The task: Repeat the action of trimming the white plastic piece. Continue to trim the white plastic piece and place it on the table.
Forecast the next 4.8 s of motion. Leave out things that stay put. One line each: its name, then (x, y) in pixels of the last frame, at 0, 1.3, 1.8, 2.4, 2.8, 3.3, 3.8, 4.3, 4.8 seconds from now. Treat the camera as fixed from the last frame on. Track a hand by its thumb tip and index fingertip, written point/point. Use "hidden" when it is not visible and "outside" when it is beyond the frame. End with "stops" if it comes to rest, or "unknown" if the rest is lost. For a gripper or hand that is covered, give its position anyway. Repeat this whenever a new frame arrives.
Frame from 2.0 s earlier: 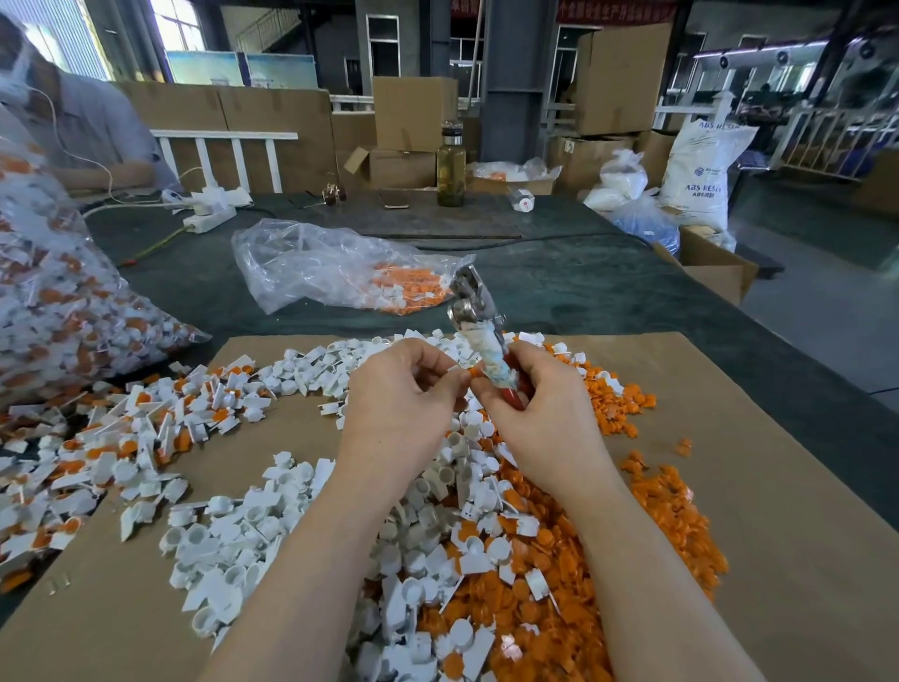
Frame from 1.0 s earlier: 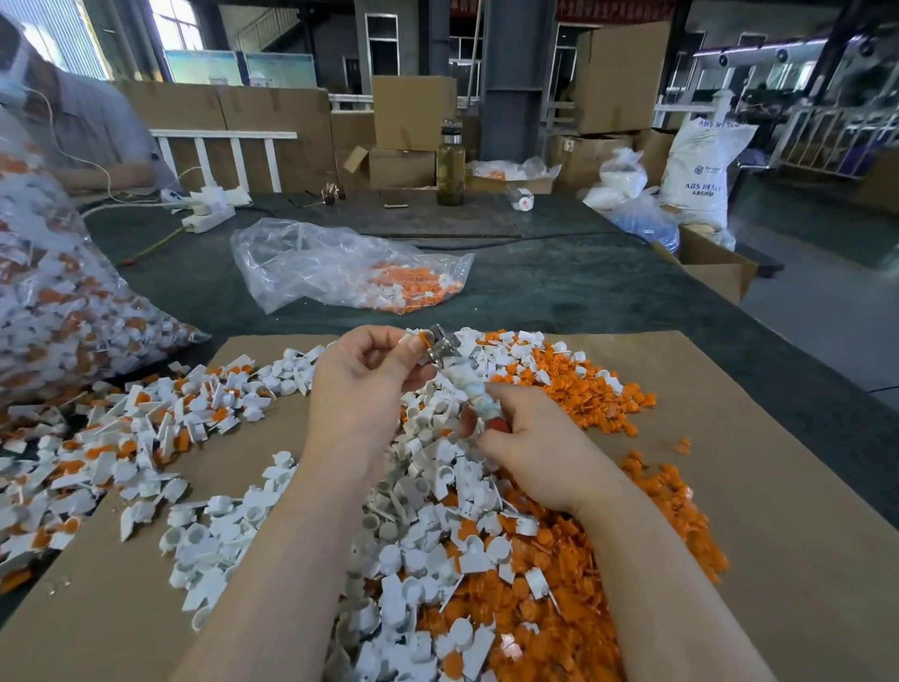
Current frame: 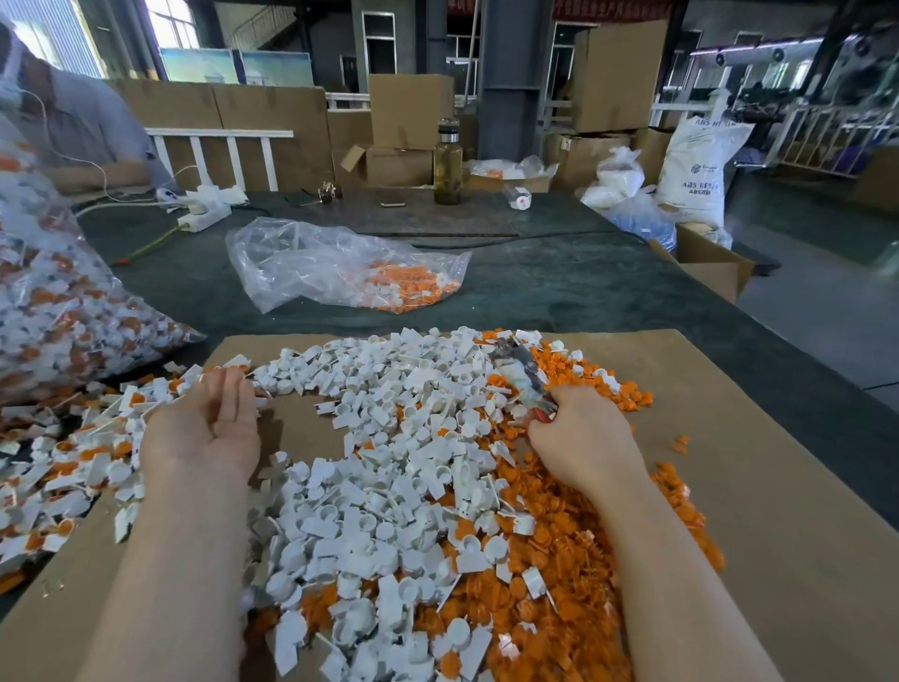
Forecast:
metal pliers with taped red handles: (521, 377) (522, 349) (522, 319) (523, 319) (502, 319) (508, 320) (511, 320) (487, 324) (484, 358)
white plastic piece: hidden hidden (429, 356) (423, 348) (446, 358) (463, 355) (474, 359) (462, 360) (426, 341)
orange plastic cap: hidden hidden (490, 364) (492, 361) (471, 361) (480, 357) (486, 359) (475, 362) (438, 341)
left hand: (211, 384)/(222, 368) (411, 387)/(401, 390) (429, 370)/(429, 345) (424, 344)/(427, 364) (449, 362)/(446, 365) (470, 364)/(464, 361) (477, 367)/(483, 360) (472, 358)/(467, 361) (435, 347)/(428, 346)
right hand: (534, 411)/(544, 426) (512, 379)/(522, 388) (496, 362)/(504, 371) (497, 358)/(497, 371) (474, 360)/(487, 373) (479, 357)/(496, 362) (480, 360)/(498, 362) (479, 376)/(480, 374) (476, 420)/(474, 411)

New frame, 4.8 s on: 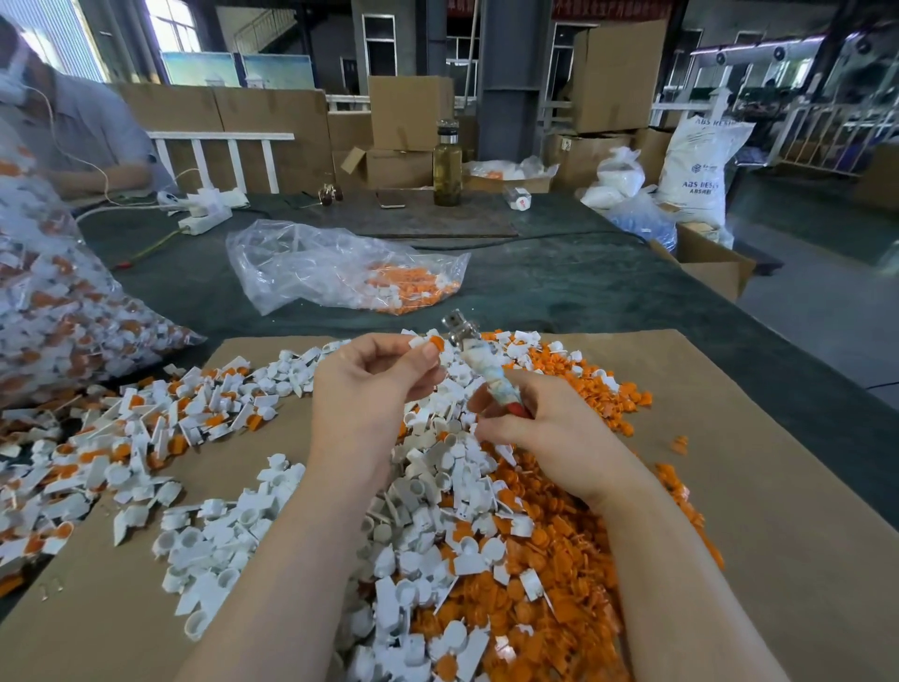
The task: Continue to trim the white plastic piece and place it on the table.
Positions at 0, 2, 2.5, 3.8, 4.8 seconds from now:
metal pliers with taped red handles: (482, 360) (497, 408) (496, 403) (506, 319) (501, 321)
white plastic piece: hidden hidden hidden (447, 367) (465, 374)
left hand: (433, 349)/(425, 348) (249, 374)/(244, 358) (384, 400)/(378, 389) (454, 374)/(445, 363) (470, 380)/(475, 373)
right hand: (473, 422)/(472, 413) (520, 442)/(527, 440) (508, 431)/(519, 430) (476, 368)/(495, 359) (472, 374)/(489, 356)

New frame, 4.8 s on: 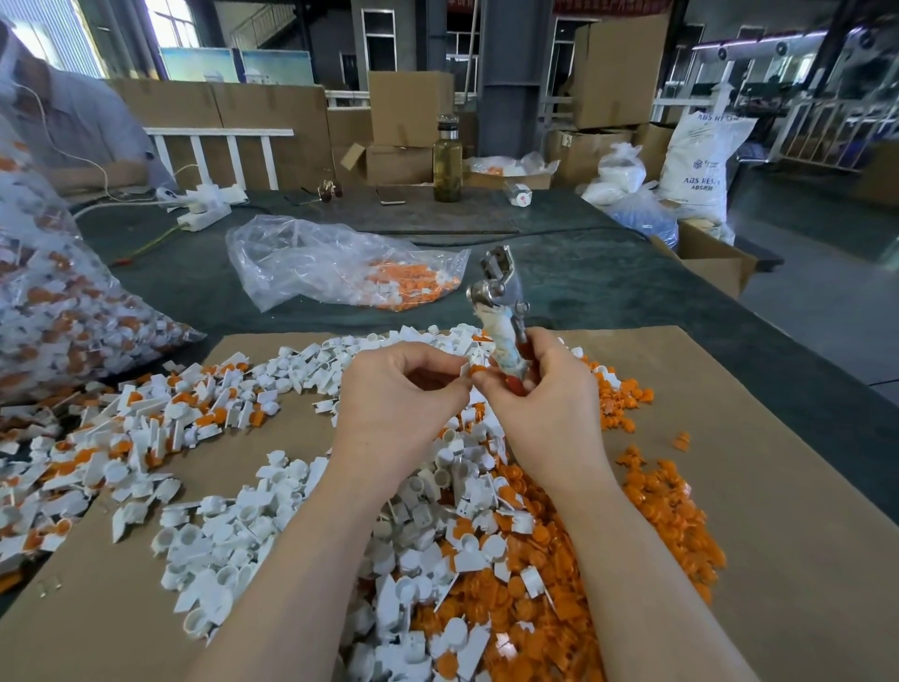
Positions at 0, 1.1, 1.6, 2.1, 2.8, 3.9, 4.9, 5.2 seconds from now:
metal pliers with taped red handles: (501, 316) (538, 303) (623, 326) (607, 349) (528, 389) (504, 332) (493, 334) (497, 329)
white plastic piece: (465, 370) (448, 350) (422, 345) (413, 346) (423, 354) (441, 364) (474, 383) (461, 364)
left hand: (470, 376)/(475, 369) (453, 355)/(451, 348) (424, 353)/(421, 346) (417, 352)/(412, 346) (429, 359)/(422, 354) (447, 371)/(442, 370) (474, 384)/(487, 379) (467, 364)/(469, 364)
right hand: (473, 370)/(489, 352) (481, 358)/(495, 354) (626, 377)/(645, 368) (607, 395)/(616, 400) (548, 419)/(562, 416) (476, 373)/(500, 390) (481, 381)/(505, 400) (476, 374)/(485, 391)

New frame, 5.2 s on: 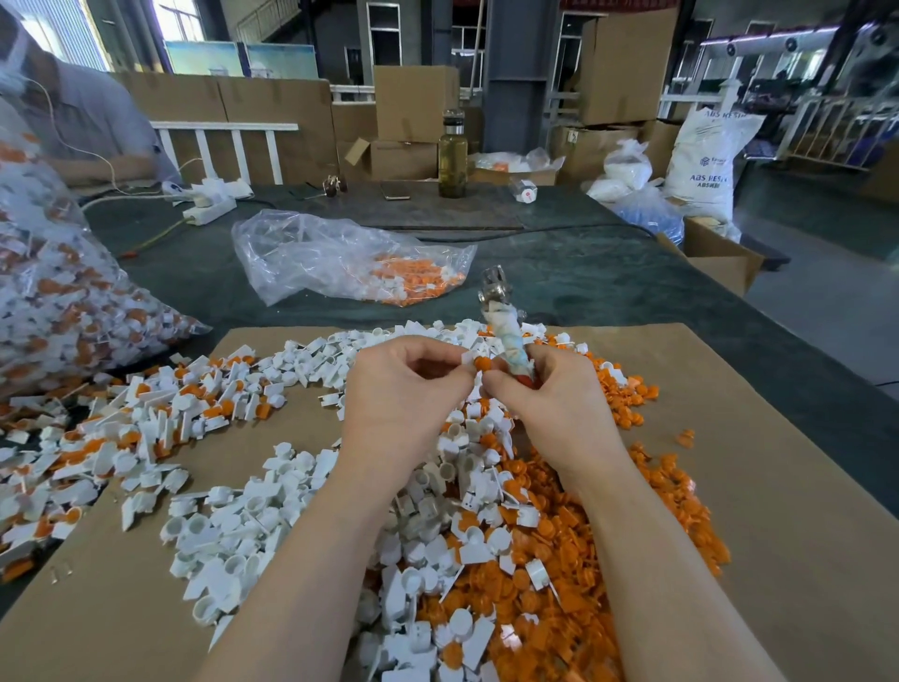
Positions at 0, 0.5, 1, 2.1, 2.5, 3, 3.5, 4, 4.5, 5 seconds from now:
metal pliers with taped red handles: (504, 323) (499, 328) (497, 356) (492, 326) (485, 361) (473, 368) (524, 351) (528, 393) (526, 404) (534, 361)
white plastic piece: (468, 359) (462, 358) (428, 333) hidden hidden hidden hidden hidden hidden hidden
orange plastic cap: (483, 363) (473, 360) (442, 333) hidden hidden hidden hidden hidden hidden hidden
white plastic piece: hidden hidden hidden (456, 351) (430, 330) (423, 331) (270, 364) hidden hidden hidden
orange plastic cap: hidden hidden hidden (476, 355) (444, 332) (437, 334) hidden hidden hidden hidden
left hand: (474, 358)/(476, 358) (467, 355)/(458, 355) (435, 339)/(435, 338) (464, 348)/(457, 351) (436, 336)/(439, 334) (430, 337)/(432, 335) (271, 368)/(276, 362) (224, 363)/(230, 358) (388, 400)/(386, 388) (375, 372)/(383, 372)
right hand: (482, 368)/(492, 385) (483, 378)/(488, 378) (492, 396)/(488, 384) (473, 362)/(480, 357) (468, 406)/(481, 405) (469, 404)/(462, 407) (518, 378)/(533, 397) (539, 425)/(549, 427) (535, 434)/(549, 429) (528, 387)/(547, 399)

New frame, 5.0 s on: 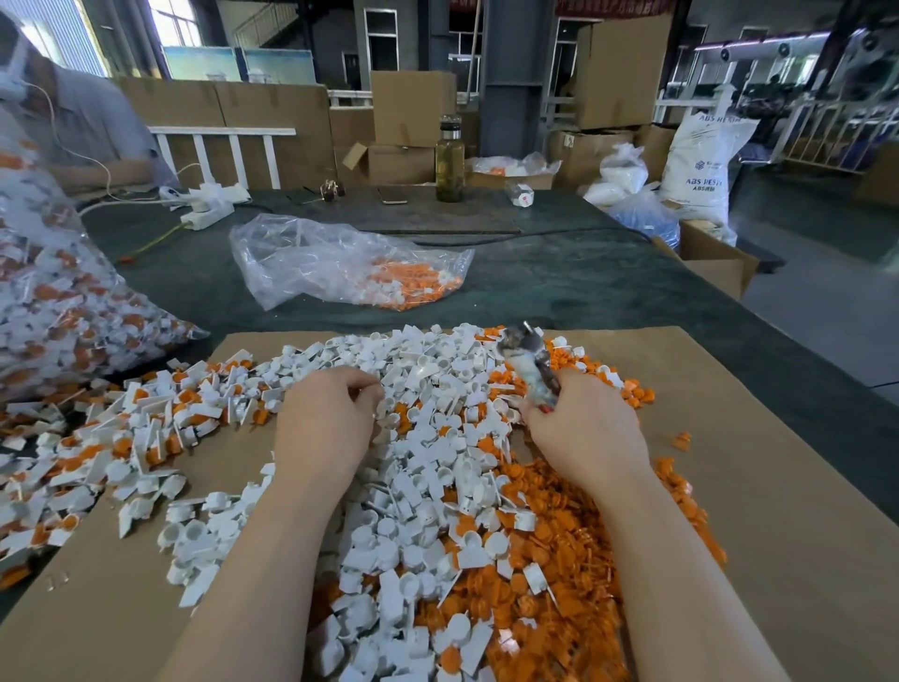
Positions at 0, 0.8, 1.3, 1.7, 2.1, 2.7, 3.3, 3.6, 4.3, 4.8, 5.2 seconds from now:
metal pliers with taped red handles: (530, 366) (510, 338) (503, 329) (505, 328) (507, 329) (497, 346) (482, 375) (487, 357) (503, 332) (483, 373) (474, 375)
white plastic piece: hidden (396, 377) (454, 365) (465, 356) (472, 361) (443, 352) (433, 339) (431, 345) hidden hidden hidden
orange plastic cap: hidden (489, 380) (474, 361) (480, 357) (484, 361) (455, 353) (447, 339) (445, 345) hidden hidden hidden
white plastic piece: hidden hidden hidden hidden hidden hidden hidden hidden (459, 359) (423, 340) (420, 340)
orange plastic cap: hidden hidden hidden hidden hidden hidden hidden hidden (472, 360) (438, 340) (436, 340)
left hand: (372, 378)/(380, 377) (407, 393)/(398, 363) (464, 377)/(454, 374) (473, 364)/(469, 363) (480, 364)/(480, 369) (450, 354)/(443, 356) (441, 345)/(439, 344) (441, 347)/(433, 349) (468, 354)/(463, 361) (431, 346)/(428, 346) (430, 346)/(430, 344)
right hand: (524, 392)/(543, 403) (490, 375)/(490, 369) (474, 362)/(485, 361) (477, 360)/(496, 366) (481, 365)/(496, 368) (479, 390)/(478, 376) (467, 416)/(464, 413) (466, 393)/(479, 402) (474, 361)/(486, 374) (462, 417)/(468, 410) (458, 414)/(459, 414)

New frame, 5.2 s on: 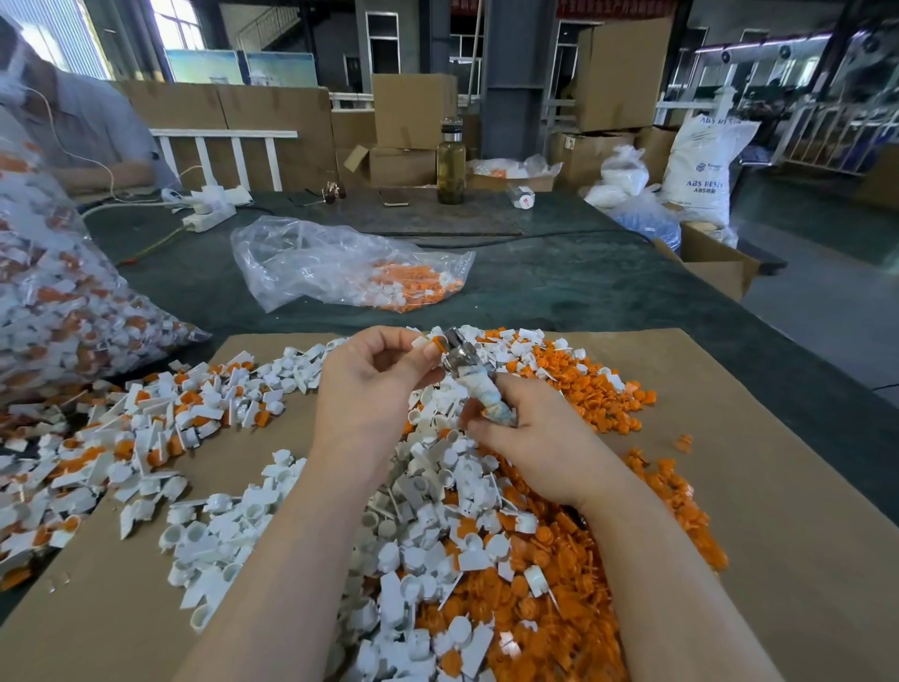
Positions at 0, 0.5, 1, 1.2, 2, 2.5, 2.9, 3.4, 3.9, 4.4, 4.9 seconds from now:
metal pliers with taped red handles: (475, 377) (483, 370) (531, 371) (528, 391) (501, 401) (508, 361) (521, 328) (520, 328) (519, 330) (508, 334) (497, 339)
white plastic piece: (421, 342) (347, 344) hidden hidden hidden hidden hidden hidden hidden hidden hidden
orange plastic cap: (437, 342) (354, 340) hidden hidden hidden hidden hidden hidden hidden hidden hidden
white plastic piece: hidden hidden hidden hidden hidden (428, 369) (455, 364) (463, 367) stops
left hand: (431, 348)/(431, 346) (358, 354)/(362, 353) (228, 382)/(231, 374) (248, 354)/(249, 351) (425, 411)/(409, 407) (433, 376)/(426, 371) (461, 370)/(458, 366) (468, 372)/(453, 357) (478, 359)/(465, 343) (475, 360)/(464, 348) (479, 356)/(458, 345)
right hand: (459, 415)/(460, 415) (468, 400)/(489, 406) (531, 400)/(547, 412) (540, 424)/(550, 424) (519, 432)/(526, 419) (502, 392)/(513, 399) (482, 363)/(486, 362) (481, 357)/(489, 356) (482, 355)/(497, 355) (473, 362)/(489, 359) (477, 374)/(486, 365)

